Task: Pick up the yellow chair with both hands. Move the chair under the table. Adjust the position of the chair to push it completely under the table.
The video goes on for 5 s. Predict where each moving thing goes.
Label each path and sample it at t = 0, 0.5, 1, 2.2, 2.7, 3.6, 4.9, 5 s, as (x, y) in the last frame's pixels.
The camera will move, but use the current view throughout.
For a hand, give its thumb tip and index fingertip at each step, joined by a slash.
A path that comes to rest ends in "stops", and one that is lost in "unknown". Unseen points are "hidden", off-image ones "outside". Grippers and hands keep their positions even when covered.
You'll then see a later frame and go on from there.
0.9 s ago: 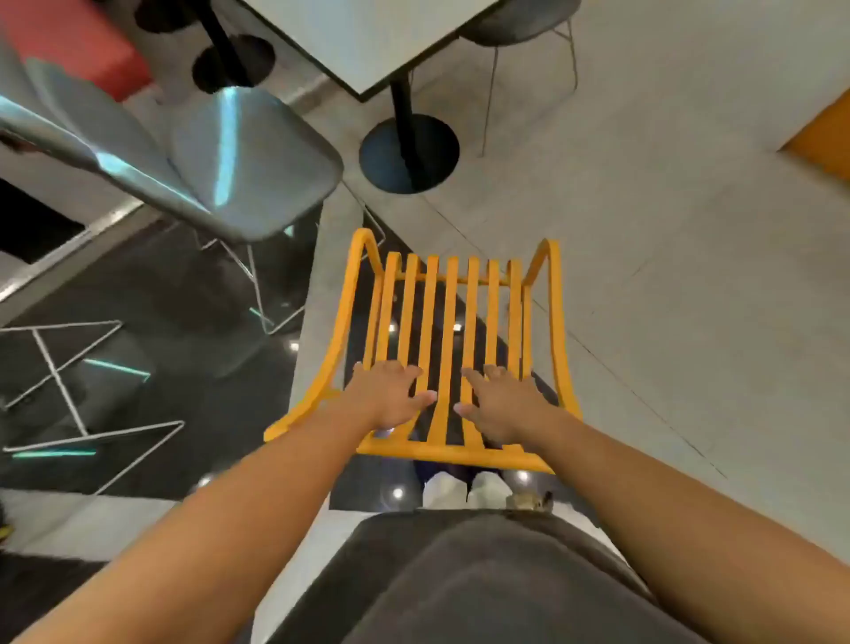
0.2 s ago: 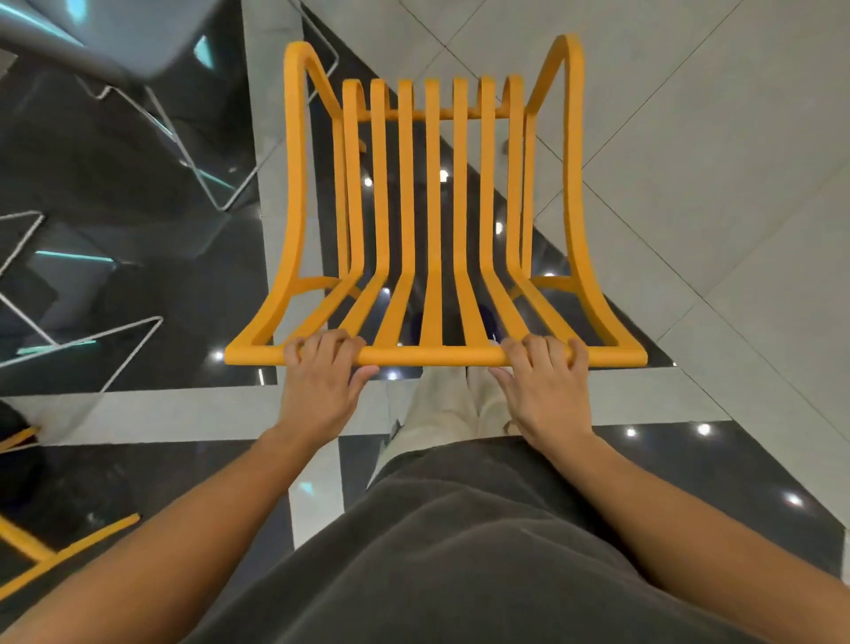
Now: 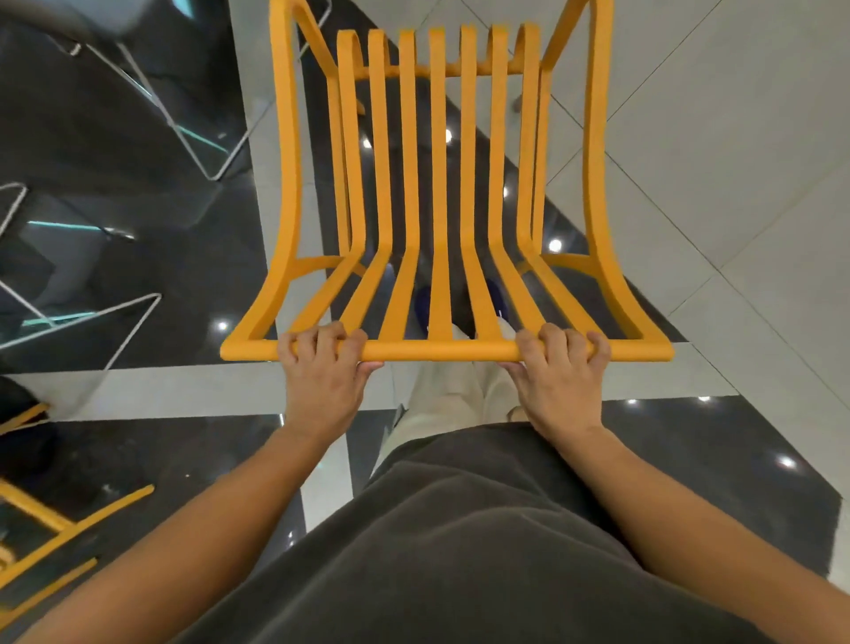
yellow slatted armchair: (440, 219) (442, 154) (468, 9) outside outside outside outside outside
left hand: (374, 350)/(350, 333) (390, 296)/(364, 281) (404, 165)/(368, 157) outside outside outside outside outside
right hand: (507, 349)/(532, 329) (524, 288)/(554, 270) (545, 159)/(580, 132) outside outside outside outside outside

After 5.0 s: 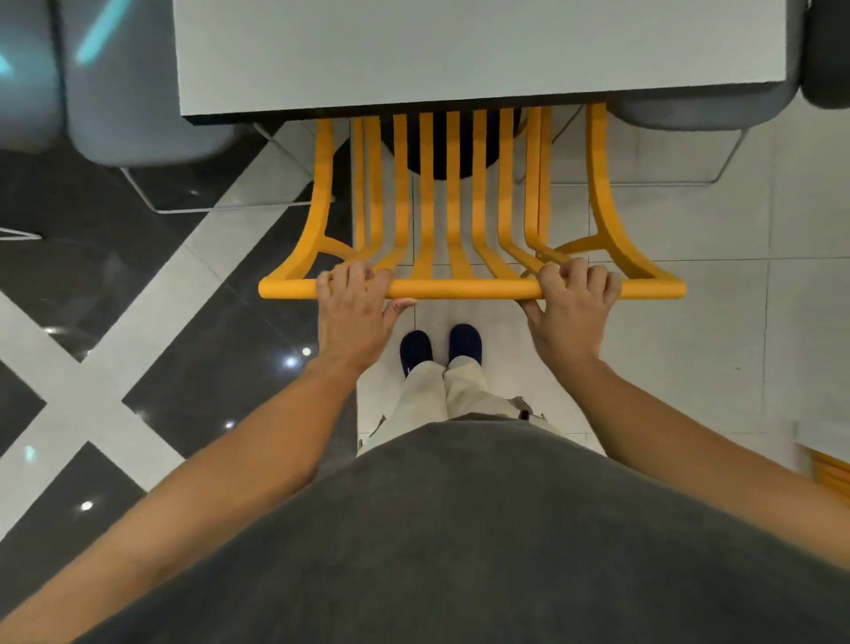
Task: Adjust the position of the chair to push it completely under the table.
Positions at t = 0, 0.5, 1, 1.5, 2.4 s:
right hand: (526, 293)/(553, 283) (543, 293)/(564, 286) (508, 292)/(556, 287) (496, 292)/(540, 287) (500, 292)/(544, 284)

